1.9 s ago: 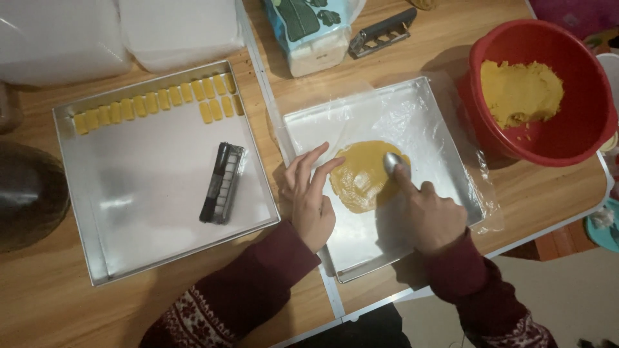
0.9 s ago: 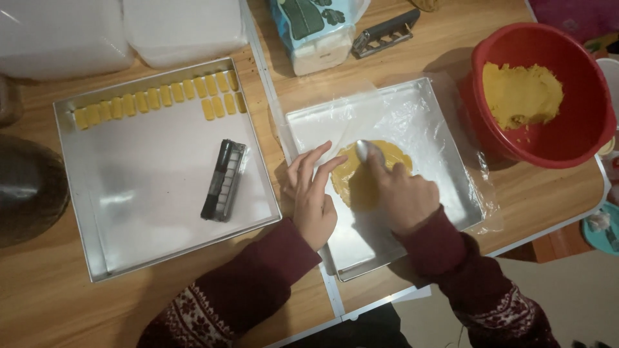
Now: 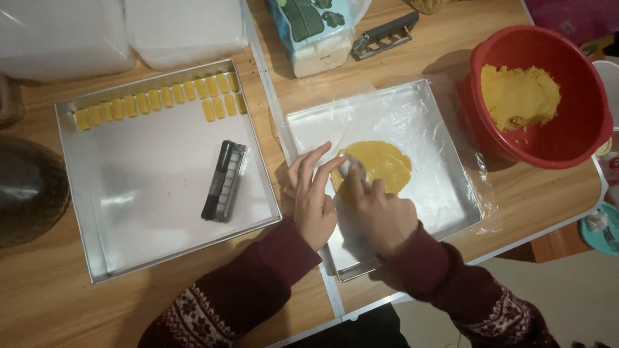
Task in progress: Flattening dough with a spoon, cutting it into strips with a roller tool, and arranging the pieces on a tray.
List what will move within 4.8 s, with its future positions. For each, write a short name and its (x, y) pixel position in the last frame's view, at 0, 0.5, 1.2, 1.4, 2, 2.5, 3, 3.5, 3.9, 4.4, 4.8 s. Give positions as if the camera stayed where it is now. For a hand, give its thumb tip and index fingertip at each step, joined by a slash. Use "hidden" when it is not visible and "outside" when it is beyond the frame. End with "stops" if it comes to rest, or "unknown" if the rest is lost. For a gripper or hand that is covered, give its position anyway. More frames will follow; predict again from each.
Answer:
metal spoon: (346, 166) (380, 167) (371, 157) (358, 158) (384, 163) (374, 196) (406, 176) (394, 147) (349, 151) (348, 201) (392, 197)
right hand: (356, 189)/(349, 169) (402, 192)/(393, 173) (387, 196)/(382, 164) (370, 190)/(363, 165) (399, 198)/(387, 168) (421, 222)/(385, 195) (437, 201)/(411, 186) (414, 183)/(396, 152) (372, 182)/(361, 162) (383, 222)/(357, 201) (442, 221)/(400, 195)

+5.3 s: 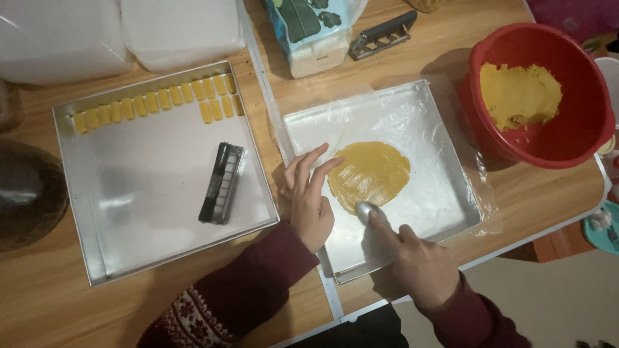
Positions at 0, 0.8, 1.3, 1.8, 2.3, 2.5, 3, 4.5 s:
metal spoon: (366, 212) (355, 203) (377, 178) (369, 198) (346, 164) (335, 184) (396, 153) (563, 120)
right hand: (402, 240)/(375, 213) (389, 238)/(366, 205) (374, 215)/(385, 180) (378, 227)/(381, 198) (363, 196)/(351, 167) (360, 211)/(341, 185) (411, 186)/(401, 160) (585, 154)/(580, 115)

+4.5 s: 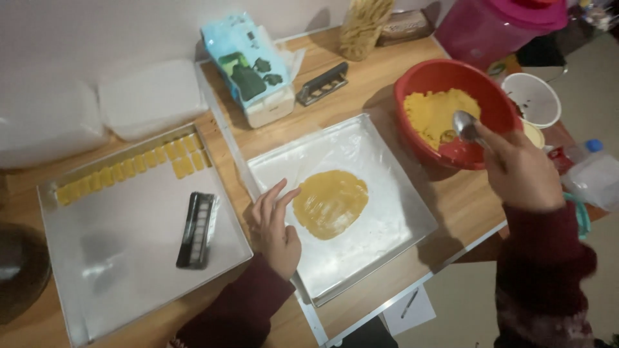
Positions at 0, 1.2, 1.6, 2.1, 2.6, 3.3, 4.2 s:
metal spoon: (468, 129) (440, 132) (441, 132) (440, 124) hidden hidden (591, 104)
clear plastic sheet: (346, 193) (346, 193) (352, 191) (377, 188) (410, 173) (557, 114) (453, 90)
left hand: (281, 239)/(301, 195) (283, 229)/(302, 187) (300, 219)/(324, 164) (349, 166)/(398, 94) (486, 22)/outside outside (408, 135)/(444, 94)
right hand: (490, 153)/(479, 123) (466, 135)/(465, 118) (479, 143)/(476, 132) (467, 135)/(458, 132) (454, 164)/(444, 123) (401, 164)/(392, 155) (536, 128)/(560, 125)

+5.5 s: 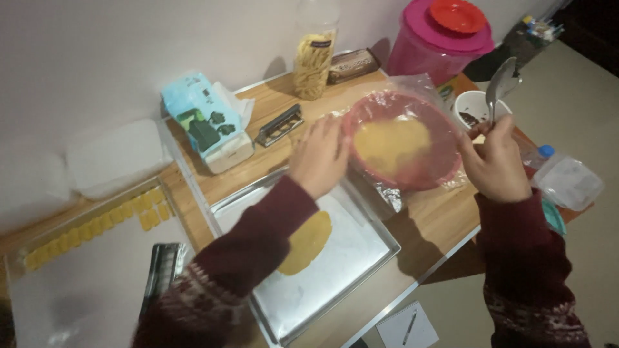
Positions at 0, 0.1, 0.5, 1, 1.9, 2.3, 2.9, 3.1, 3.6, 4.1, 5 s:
metal spoon: (496, 92) (468, 100) (320, 183) (323, 187) (323, 191) (328, 192) (332, 194) (331, 197) (334, 204) stops
black dough strip cutter: (163, 274) (163, 274) (163, 274) (163, 274) (163, 274) (163, 274) (163, 274) (163, 274) (163, 274) (163, 274) (125, 289)
left hand: (346, 137)/(342, 119) (303, 153)/(308, 126) (291, 255)/(288, 264) outside/(376, 331) outside/(382, 334) outside/(309, 330) outside/(274, 335) outside outside outside outside
right hand: (458, 132)/(481, 133) (442, 152)/(462, 152) (330, 214)/(338, 209) (338, 217)/(345, 213) (333, 211)/(345, 214) (344, 210)/(348, 214) (348, 217)/(353, 213) (343, 225)/(350, 218) (495, 47)/(498, 39) unknown

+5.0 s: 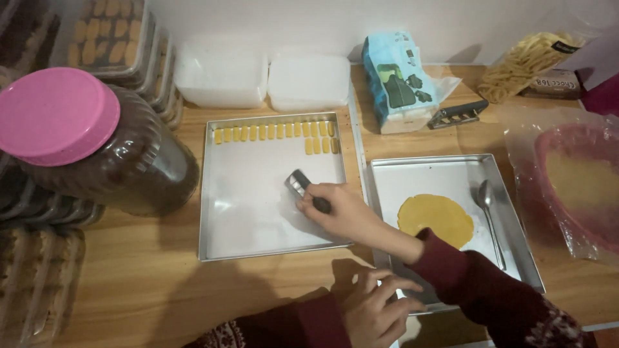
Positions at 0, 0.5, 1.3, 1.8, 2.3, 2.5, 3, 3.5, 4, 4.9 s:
black dough strip cutter: (308, 193) (446, 232) (423, 233) (421, 236) (422, 234) (422, 233) (421, 234) (424, 235) (429, 238) (428, 238)
left hand: (402, 306)/(420, 305) (400, 292)/(416, 290) (384, 248)/(399, 200) (386, 248)/(399, 204) (389, 248)/(401, 207) (388, 247)/(402, 206) (386, 248)/(403, 205) (384, 249)/(403, 206) (386, 242)/(407, 201) (387, 244)/(408, 195)
right hand: (302, 203)/(311, 211) (454, 236)/(453, 220) (445, 239)/(436, 219) (447, 241)/(435, 222) (448, 242)/(436, 222) (448, 240)/(435, 221) (445, 242)/(434, 222) (449, 248)/(450, 227) (444, 275)/(451, 239) (449, 271)/(458, 252)

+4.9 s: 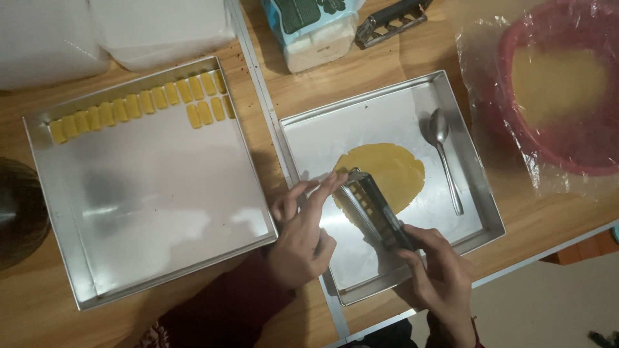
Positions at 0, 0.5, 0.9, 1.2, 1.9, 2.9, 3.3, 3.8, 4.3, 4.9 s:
left hand: (318, 240)/(333, 175) (320, 242)/(329, 173) (319, 241)/(327, 172) (320, 240)/(325, 172) (319, 240)/(314, 168) (317, 241)/(321, 171) (316, 240)/(321, 170) (319, 241)/(324, 172) (320, 236)/(351, 185) (320, 234)/(353, 185)
right hand: (399, 253)/(407, 228) (397, 250)/(401, 225) (398, 249)/(401, 225) (397, 249)/(402, 225) (395, 243)/(397, 221) stops

